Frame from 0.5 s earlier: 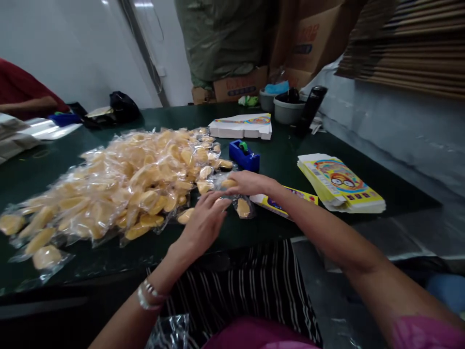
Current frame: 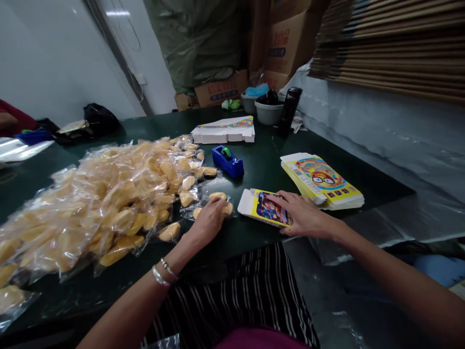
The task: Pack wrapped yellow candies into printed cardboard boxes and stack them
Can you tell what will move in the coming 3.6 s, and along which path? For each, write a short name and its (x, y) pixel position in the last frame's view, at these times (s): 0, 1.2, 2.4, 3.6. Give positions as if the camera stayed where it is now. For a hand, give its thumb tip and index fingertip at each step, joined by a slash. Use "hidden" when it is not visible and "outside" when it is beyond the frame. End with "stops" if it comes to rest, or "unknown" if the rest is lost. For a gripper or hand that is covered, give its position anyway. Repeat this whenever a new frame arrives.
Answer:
yellow printed candy box: (269, 208) (278, 211) (228, 338) (242, 335)
left hand: (222, 212)/(229, 208) (245, 211)/(248, 212) (213, 309)/(206, 278) (228, 313)/(222, 313)
right hand: (281, 230)/(268, 197) (283, 238)/(269, 204) (244, 304)/(243, 261) (262, 313)/(265, 308)

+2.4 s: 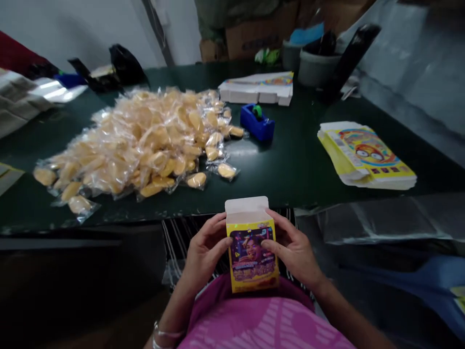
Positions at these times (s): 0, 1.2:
left hand: (234, 238)/(227, 217) (245, 244)/(239, 244)
right hand: (260, 241)/(262, 211) (276, 250)/(278, 248)

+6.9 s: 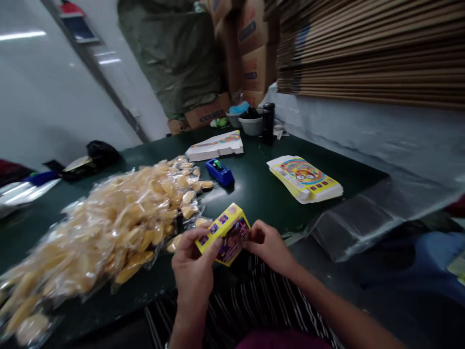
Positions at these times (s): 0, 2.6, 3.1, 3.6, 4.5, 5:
yellow printed candy box: (305, 175) (305, 175) (305, 175) (301, 175) (262, 205) (249, 207)
left hand: (220, 236)/(208, 233) outside unknown

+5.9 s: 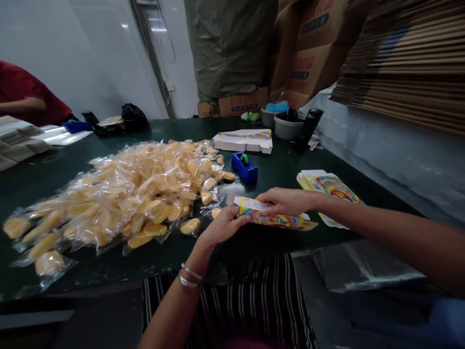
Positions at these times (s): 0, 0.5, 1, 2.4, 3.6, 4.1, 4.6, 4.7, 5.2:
yellow printed candy box: (275, 214) (258, 255) (252, 325) (248, 336) hidden hidden (239, 291) (237, 273) (276, 230)
left hand: (253, 215)/(256, 218) (249, 233)/(242, 215) (229, 287)/(228, 279) (228, 289)/(233, 291) unknown
right hand: (260, 214)/(262, 215) (274, 235)/(265, 225) (268, 298)/(257, 272) (259, 290)/(255, 290) (250, 158)/(251, 163) (252, 167)/(251, 168) (252, 168)/(252, 170) (257, 169)/(257, 172) (320, 258)/(318, 273)

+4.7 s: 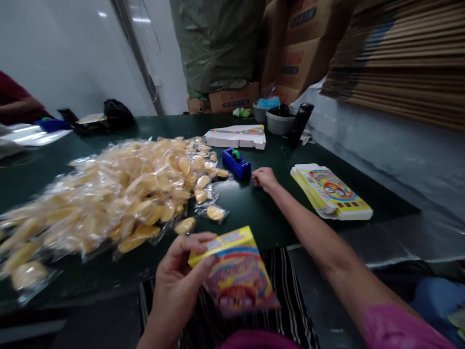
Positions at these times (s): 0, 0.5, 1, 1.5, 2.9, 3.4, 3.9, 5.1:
yellow printed candy box: (235, 273) (278, 228) (262, 211) (272, 233) (264, 222) stops
wrapped yellow candy: (185, 226) (185, 226) (185, 226) (185, 226) (211, 227) hidden hidden hidden
wrapped yellow candy: (203, 181) (203, 181) (203, 181) (203, 181) (203, 181) (203, 181) (203, 181) (210, 191)
left hand: (216, 256)/(204, 260) (264, 249)/(279, 262) (269, 249)/(285, 260) (277, 253)/(279, 243) (217, 220)/(220, 219) (243, 224)/(246, 225) (238, 219)/(246, 214) (204, 197)/(210, 195)
right hand: (251, 166)/(251, 169) (320, 252)/(318, 267) (293, 238)/(285, 251) (267, 235)/(265, 234) (283, 241)/(264, 209) (284, 240)/(266, 208) (281, 240)/(267, 208) (280, 239)/(267, 208)

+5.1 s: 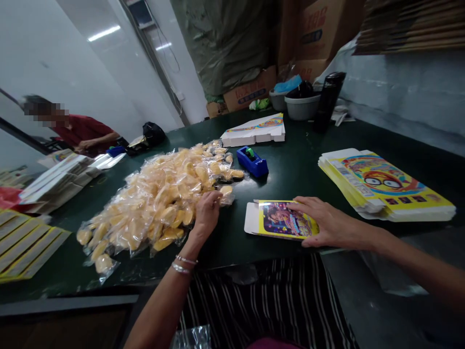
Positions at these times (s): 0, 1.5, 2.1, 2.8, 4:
yellow printed candy box: (285, 220) (278, 217) (269, 276) outside outside
left hand: (217, 198)/(223, 196) (254, 210)/(250, 201) (241, 235)/(241, 222) (239, 309)/(240, 312) (247, 306)/(255, 311)
right hand: (302, 241)/(285, 206) (294, 239)/(283, 206) (273, 246)/(279, 219) (277, 303)/(278, 305) (283, 313)/(275, 309)

